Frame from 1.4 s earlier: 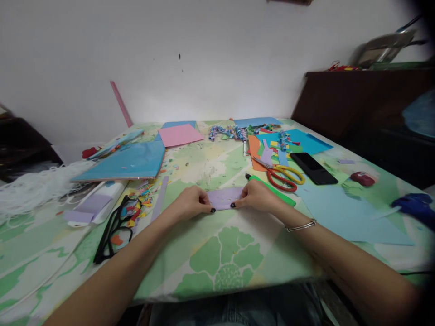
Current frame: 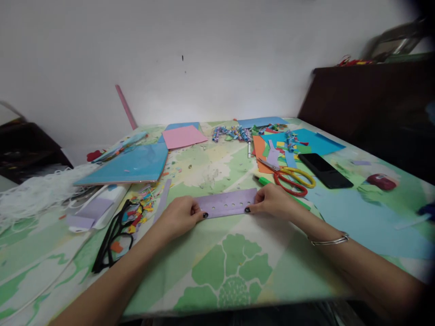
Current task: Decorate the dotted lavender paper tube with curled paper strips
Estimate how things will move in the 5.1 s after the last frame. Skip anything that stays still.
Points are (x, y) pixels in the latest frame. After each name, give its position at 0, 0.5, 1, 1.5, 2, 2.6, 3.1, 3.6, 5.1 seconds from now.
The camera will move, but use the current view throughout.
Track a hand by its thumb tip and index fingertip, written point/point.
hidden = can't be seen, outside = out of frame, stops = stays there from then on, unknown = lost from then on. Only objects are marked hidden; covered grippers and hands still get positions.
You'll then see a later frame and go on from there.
left hand: (204, 213)/(197, 218) (202, 213)/(189, 218) (195, 215)/(188, 218) (215, 228)/(225, 220) (203, 225)/(215, 219) (207, 211)/(202, 215) (216, 220)/(215, 223) (217, 218)/(216, 222) (198, 221)/(190, 225)
right hand: (248, 209)/(257, 210) (253, 208)/(261, 208) (262, 209)/(264, 207) (234, 225)/(227, 219) (253, 217)/(245, 218) (246, 214)/(240, 218) (226, 217)/(226, 219) (228, 217)/(229, 218) (262, 214)/(266, 215)

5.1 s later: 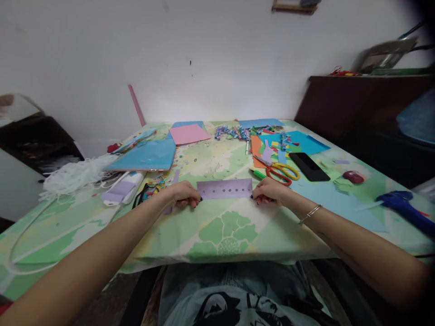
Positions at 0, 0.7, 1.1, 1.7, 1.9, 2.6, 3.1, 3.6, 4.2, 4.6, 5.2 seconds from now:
lavender paper with punched holes: (225, 188) (223, 189) (222, 190) (225, 191) (224, 193) (225, 193) (226, 194) (234, 188) (238, 189) stops
green utility knife: (266, 180) (266, 180) (266, 180) (269, 182) (279, 168) (287, 177) (288, 186) (283, 192) stops
left hand: (203, 201)/(196, 203) (196, 200)/(190, 205) (192, 200)/(188, 205) (206, 206)/(217, 196) (208, 208)/(218, 198) (209, 209)/(220, 202) (211, 207)/(220, 205) (232, 200)/(243, 199) (234, 203)/(249, 197) stops
right hand: (253, 197)/(256, 198) (257, 197)/(258, 197) (247, 197)/(253, 198) (275, 185)/(272, 180) (281, 178)/(275, 179) (290, 178)/(286, 184) (284, 179)/(285, 190) (291, 199)/(283, 185) (295, 195)/(282, 188) stops

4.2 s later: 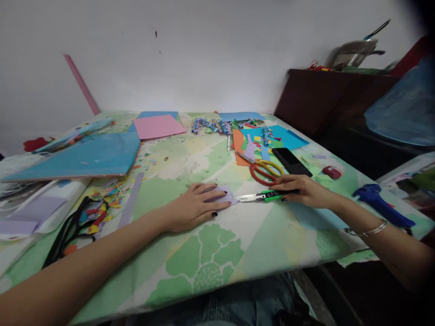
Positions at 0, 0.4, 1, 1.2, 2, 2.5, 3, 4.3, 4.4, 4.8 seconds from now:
lavender paper with punched holes: (219, 195) (220, 195) (219, 196) (219, 195) (219, 196) (220, 197) (218, 197) (215, 190) (208, 197) (208, 198)
green utility knife: (273, 194) (274, 195) (274, 197) (273, 197) (264, 201) (259, 201) (263, 202) (249, 196) stops
left hand: (215, 213)/(232, 205) (216, 212)/(232, 205) (215, 210)/(231, 205) (215, 209)/(231, 205) (213, 205)/(230, 207) (213, 205)/(230, 207) (211, 209)/(230, 206) (214, 198)/(230, 192) (207, 205)/(221, 203) (191, 217)/(206, 213)
right hand: (282, 197)/(268, 189) (284, 198)/(270, 190) (282, 199)/(270, 192) (282, 200)/(270, 192) (274, 203)/(260, 195) (270, 202)/(256, 195) (274, 204)/(260, 196) (261, 196)/(244, 185) (261, 193)/(243, 188) (259, 194)/(241, 190)

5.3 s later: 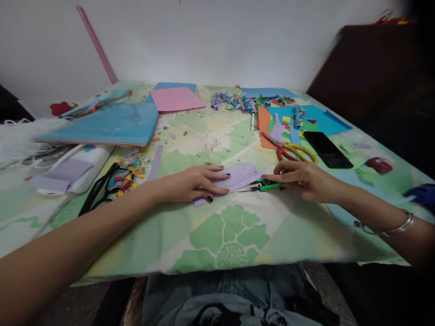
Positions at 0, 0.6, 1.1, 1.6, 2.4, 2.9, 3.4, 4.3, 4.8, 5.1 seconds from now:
lavender paper with punched holes: (231, 179) (231, 179) (230, 180) (229, 180) (226, 180) (225, 179) (225, 179) (226, 179) (226, 179) (219, 180)
green utility knife: (273, 185) (274, 185) (268, 185) (260, 188) (252, 191) (250, 192) (247, 193) (247, 204) (267, 224) (317, 193)
left hand: (212, 194)/(229, 193) (213, 195)/(230, 194) (212, 195)/(230, 194) (207, 200)/(229, 193) (200, 205)/(226, 194) (199, 206)/(226, 193) (200, 203)/(226, 193) (200, 205)/(225, 193) (202, 209)/(227, 194) (209, 172)/(220, 164)
right hand: (284, 182)/(262, 179) (286, 183)/(267, 180) (279, 184)/(260, 181) (271, 186)/(253, 184) (263, 188)/(245, 186) (262, 190)/(243, 186) (259, 191)/(239, 188) (266, 205)/(240, 197) (289, 227)/(258, 212) (329, 204)/(318, 180)

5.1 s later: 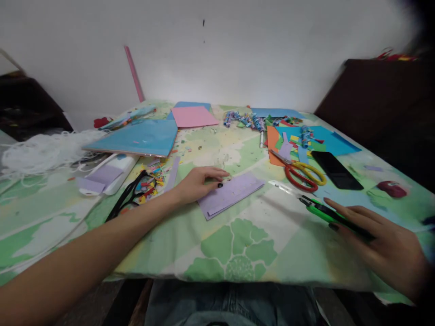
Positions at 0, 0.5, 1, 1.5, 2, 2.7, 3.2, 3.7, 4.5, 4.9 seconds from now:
lavender paper with punched holes: (230, 193) (230, 154) (240, 157) (253, 185) (258, 190) (257, 182) (258, 182) (256, 192) (260, 180) (259, 178)
green utility knife: (325, 213) (323, 201) (426, 234) stops
left hand: (221, 185)/(231, 178) (217, 159)/(218, 162) (237, 156)/(224, 158) (254, 184)/(251, 185) (256, 189)/(254, 189) (257, 193)/(246, 200) (258, 196)/(252, 196) (258, 195)/(255, 194) (252, 186)/(245, 178) (247, 190)/(244, 183)
right hand: (338, 225)/(326, 200) (318, 199)/(312, 182) (260, 163)/(260, 142) (266, 162)/(262, 150) (279, 175)/(271, 160) (272, 174)/(270, 161) (272, 177)/(272, 160) (273, 178)/(273, 163) (282, 172)/(282, 162) (283, 167)/(281, 167)

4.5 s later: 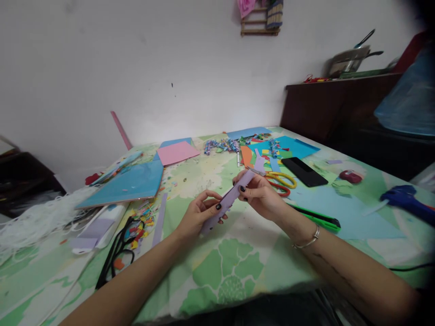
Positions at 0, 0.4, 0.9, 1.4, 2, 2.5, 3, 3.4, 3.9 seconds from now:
lavender paper with punched holes: (228, 200) (228, 198) (226, 200) (224, 206) (231, 215) (230, 216) (227, 224) (223, 224) (220, 226)
left hand: (223, 206)/(219, 201) (222, 210)/(221, 205) (223, 212)/(222, 203) (224, 210)/(229, 208) (225, 231)/(234, 213) (226, 219)/(235, 222) (216, 218)/(220, 220) (218, 217)/(219, 224) (199, 223)/(201, 227)
right hand: (239, 190)/(240, 182) (240, 186)/(242, 185) (238, 188)/(239, 183) (234, 191)/(232, 184) (243, 217)/(235, 208) (238, 211)/(232, 208) (237, 213)/(229, 215) (236, 213)/(234, 219) (245, 214)/(241, 222)

